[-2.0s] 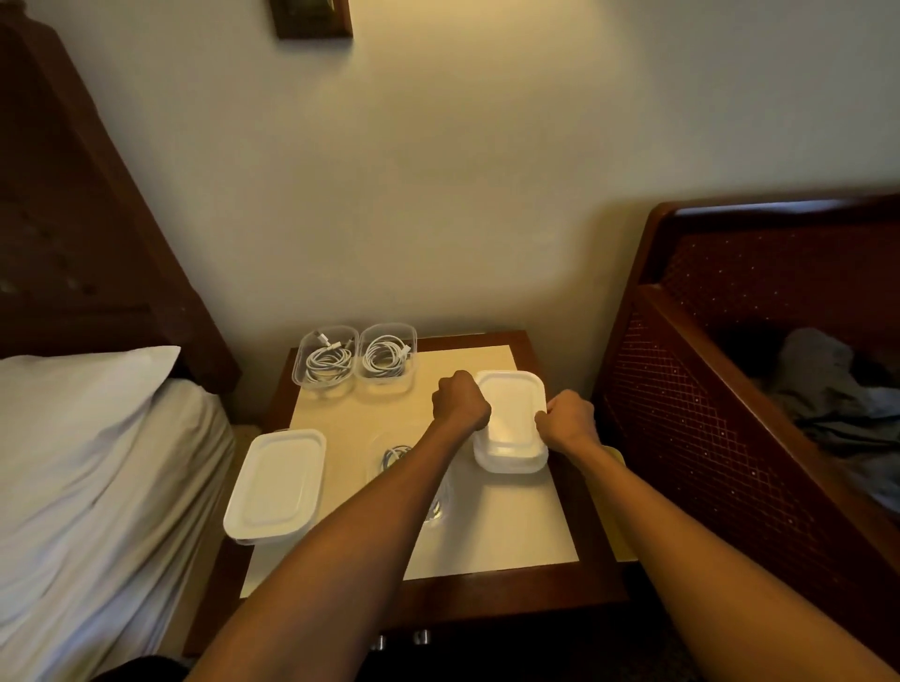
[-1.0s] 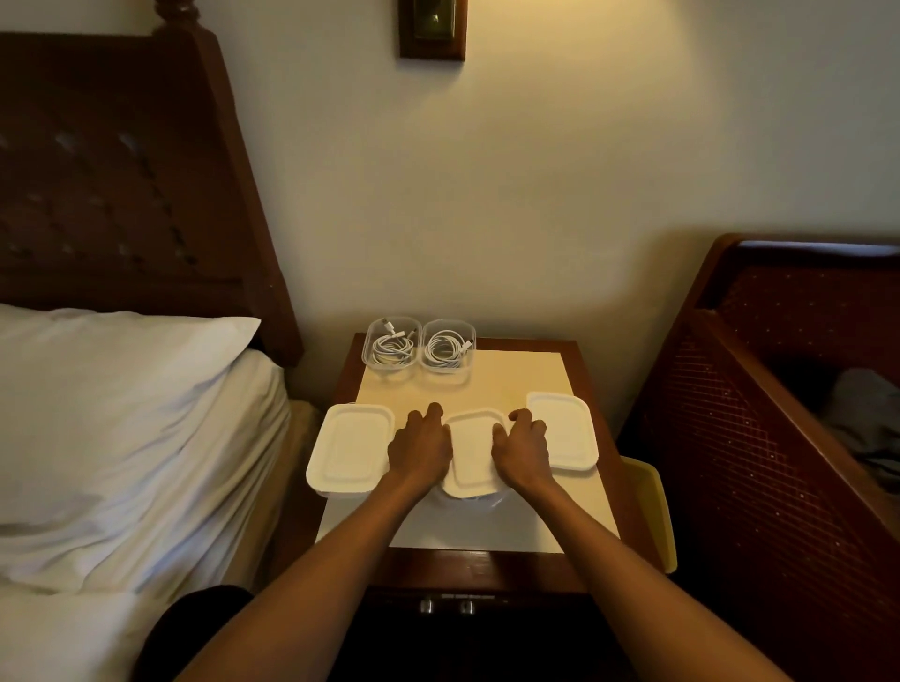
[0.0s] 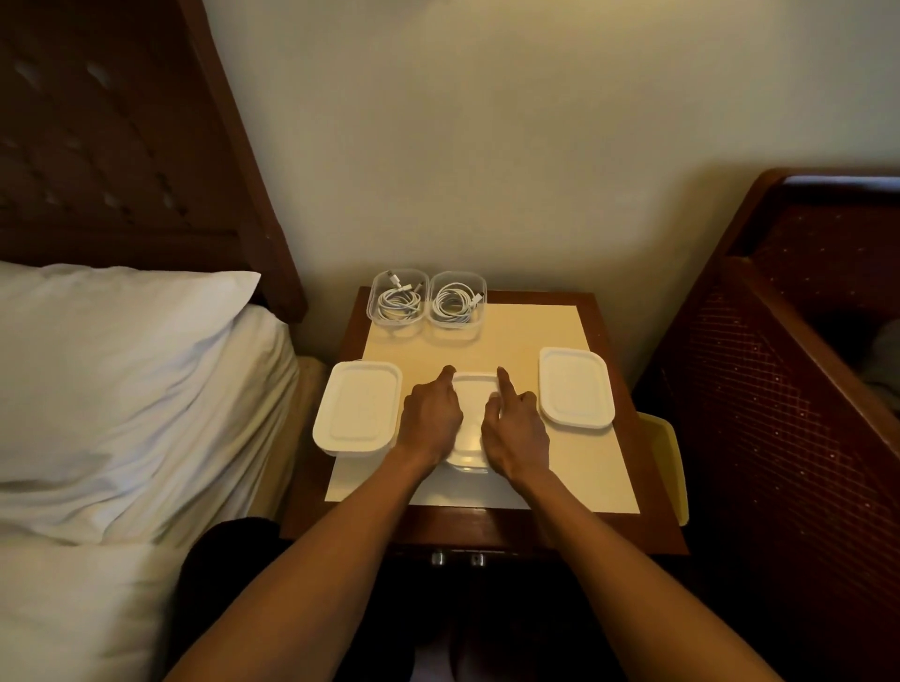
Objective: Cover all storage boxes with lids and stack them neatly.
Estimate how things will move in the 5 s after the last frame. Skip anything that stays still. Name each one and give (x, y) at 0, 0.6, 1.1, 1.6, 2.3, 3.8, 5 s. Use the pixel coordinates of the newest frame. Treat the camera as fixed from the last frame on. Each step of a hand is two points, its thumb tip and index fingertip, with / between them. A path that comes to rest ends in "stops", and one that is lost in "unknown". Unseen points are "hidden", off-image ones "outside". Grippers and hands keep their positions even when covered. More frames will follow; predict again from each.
white plastic lid: (474, 413) (474, 415) (476, 417) (376, 371) (356, 390) stops
clear box holding cables: (472, 461) (472, 461) (477, 457) (374, 409) (355, 436) (346, 442) (346, 442)
clear box holding cables: (457, 302) (457, 302) (457, 302) (457, 302) (457, 302) (483, 361) (483, 434)
left hand: (449, 382)/(447, 364) (451, 386)/(442, 369) (442, 408)/(432, 406) (338, 360)/(334, 367) (322, 376)/(308, 358) (465, 365)/(449, 340) (554, 364)/(539, 350)
right hand: (498, 390)/(506, 364) (496, 393)/(518, 366) (515, 401)/(518, 408) (418, 360)/(422, 365) (393, 376)/(401, 381) (498, 379)/(510, 380) (605, 380)/(616, 377)

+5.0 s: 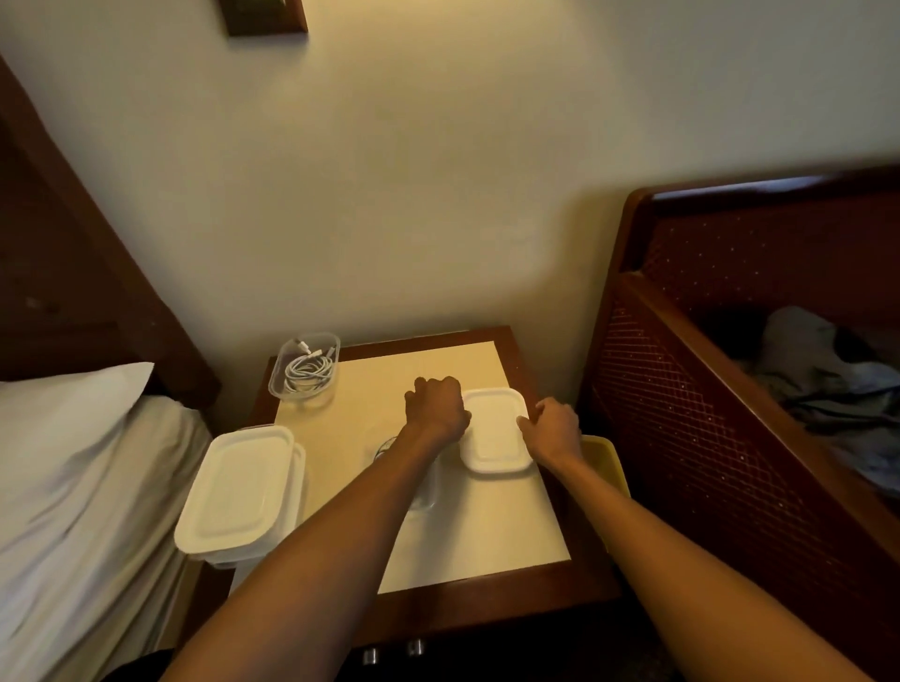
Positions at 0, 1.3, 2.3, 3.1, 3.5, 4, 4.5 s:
white plastic lid: (495, 429) (418, 423) (392, 467) (396, 464) (391, 466) stops
left hand: (468, 409)/(453, 397) (385, 411)/(377, 402) (358, 464)/(354, 441) (360, 418)/(349, 412) (357, 418)/(358, 431) (359, 418)/(362, 437) (350, 439)/(360, 462)
right hand: (522, 416)/(534, 410) (453, 410)/(460, 410) (415, 459)/(427, 471) (424, 421)/(445, 422) (418, 414)/(425, 429) (418, 417)/(426, 431) (418, 420)/(425, 437)

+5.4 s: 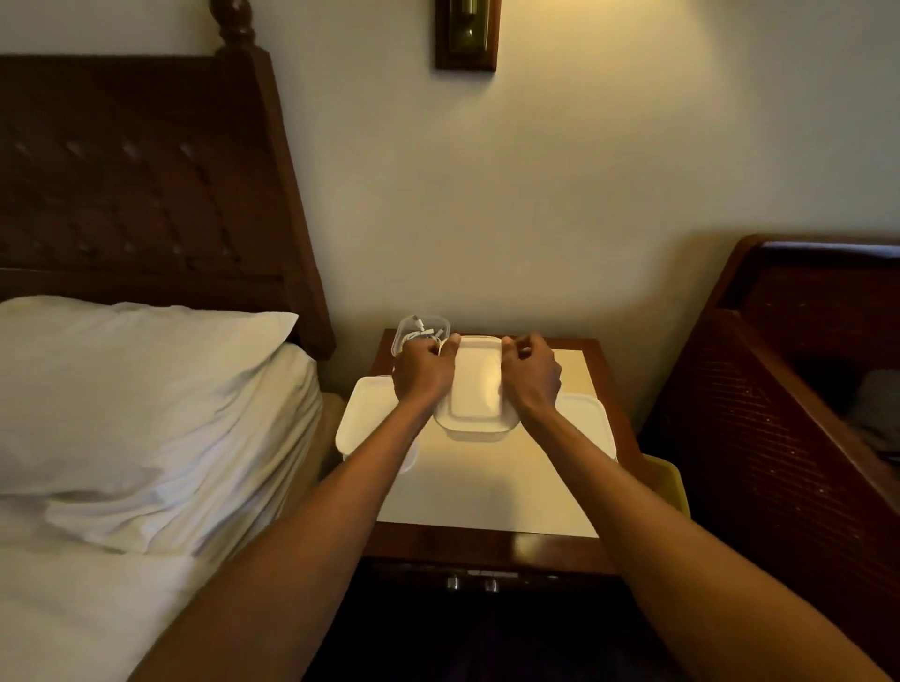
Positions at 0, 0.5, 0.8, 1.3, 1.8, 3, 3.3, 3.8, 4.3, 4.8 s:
white plastic lid: (477, 381) (380, 388) (379, 396) stops
white plastic lid: (585, 425) (585, 425) (585, 425) (585, 425) (585, 425) (585, 425) (585, 425) (577, 427) (547, 381) (497, 425)
clear box holding cables: (477, 425) (376, 430) (375, 440) stops
clear box holding cables: (420, 330) (420, 330) (420, 330) (420, 330) (421, 337) (511, 450) (513, 461) stops
left hand: (456, 334)/(451, 366) (361, 349)/(364, 364) (362, 361)/(363, 375) (390, 308)/(385, 320) (407, 341)/(406, 341) (485, 454)/(463, 446) (488, 418)/(471, 420) (551, 397)/(547, 401) (515, 354)/(511, 355) (469, 411)/(461, 416)
right hand: (510, 337)/(511, 347) (423, 348)/(421, 354) (416, 365)/(420, 366) (451, 334)/(455, 340) (444, 339)/(450, 343) (533, 449)/(542, 452) (552, 434)/(559, 442) (602, 426)/(613, 423) (586, 387)/(588, 381) (526, 422)/(536, 418)

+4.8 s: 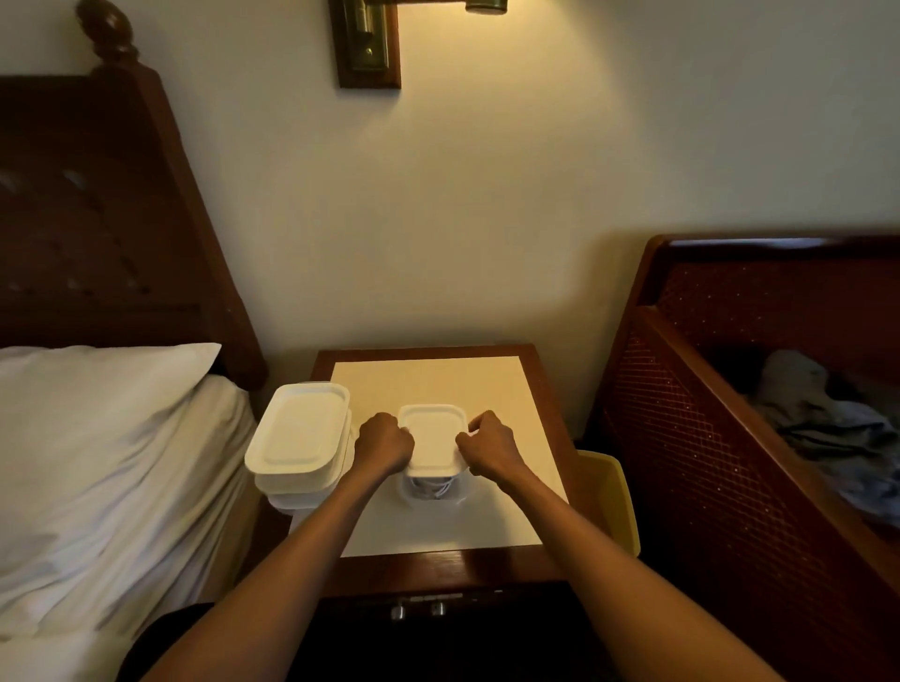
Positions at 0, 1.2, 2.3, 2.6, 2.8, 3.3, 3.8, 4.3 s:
white plastic lid: (433, 440) (437, 458) (433, 466) (435, 464) (436, 459) (427, 410) (308, 380) (302, 400)
clear box holding cables: (433, 484) (433, 484) (433, 484) (433, 484) (425, 496) (415, 459) (286, 433) (286, 451)
left hand: (401, 430)/(395, 435) (406, 444)/(398, 418) (406, 419)/(410, 436) (407, 414)/(405, 428) (409, 429)/(397, 432) (391, 386)/(381, 389) (265, 366)/(262, 393) (248, 387)/(258, 398)
right hand: (459, 435)/(471, 429) (465, 446)/(466, 450) (459, 417)/(459, 429) (459, 413)/(463, 427) (459, 427)/(468, 442) (459, 387)/(462, 395) (330, 361)/(346, 364) (331, 377)/(344, 387)

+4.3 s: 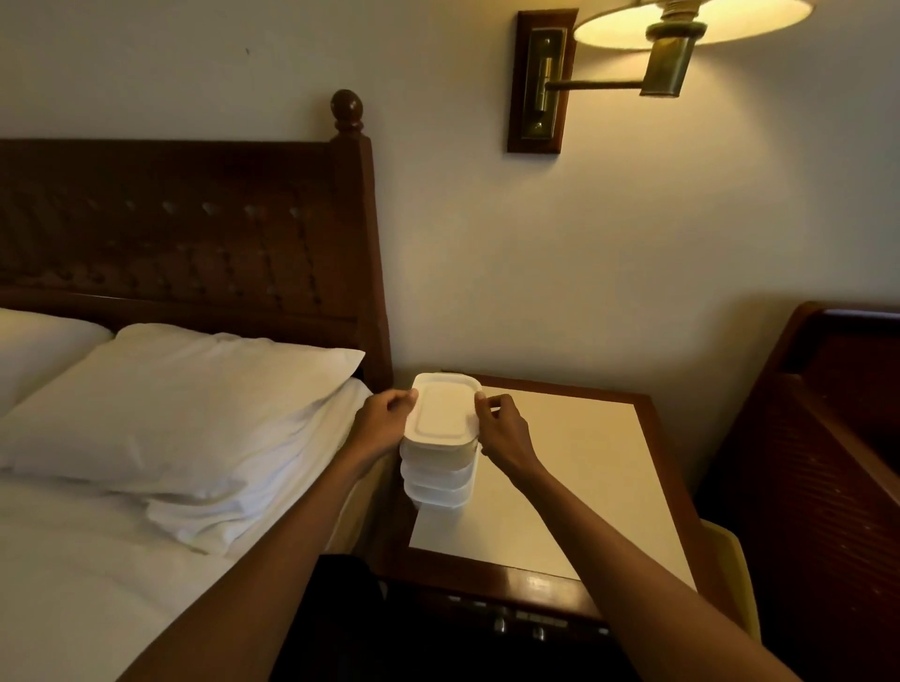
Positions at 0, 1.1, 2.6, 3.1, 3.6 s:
white plastic lid: (444, 409) (459, 404) (520, 389) (500, 351) (486, 323)
clear box holding cables: (437, 480) (437, 480) (518, 439) (497, 388) (484, 356)
clear box holding cables: (437, 465) (437, 465) (521, 420) (500, 372) (487, 340)
clear box holding cables: (440, 449) (457, 441) (518, 409) (499, 369) (485, 338)
clear box with white lid: (437, 498) (437, 498) (513, 460) (493, 408) (481, 373)
left hand: (414, 391)/(415, 401) (445, 497)/(433, 476) (486, 464)/(464, 440) (471, 418)/(458, 407) (460, 385)/(456, 376)
right hand: (478, 393)/(483, 404) (465, 498)/(482, 474) (528, 479)/(553, 456) (507, 426)/(527, 409) (492, 390)/(509, 379)

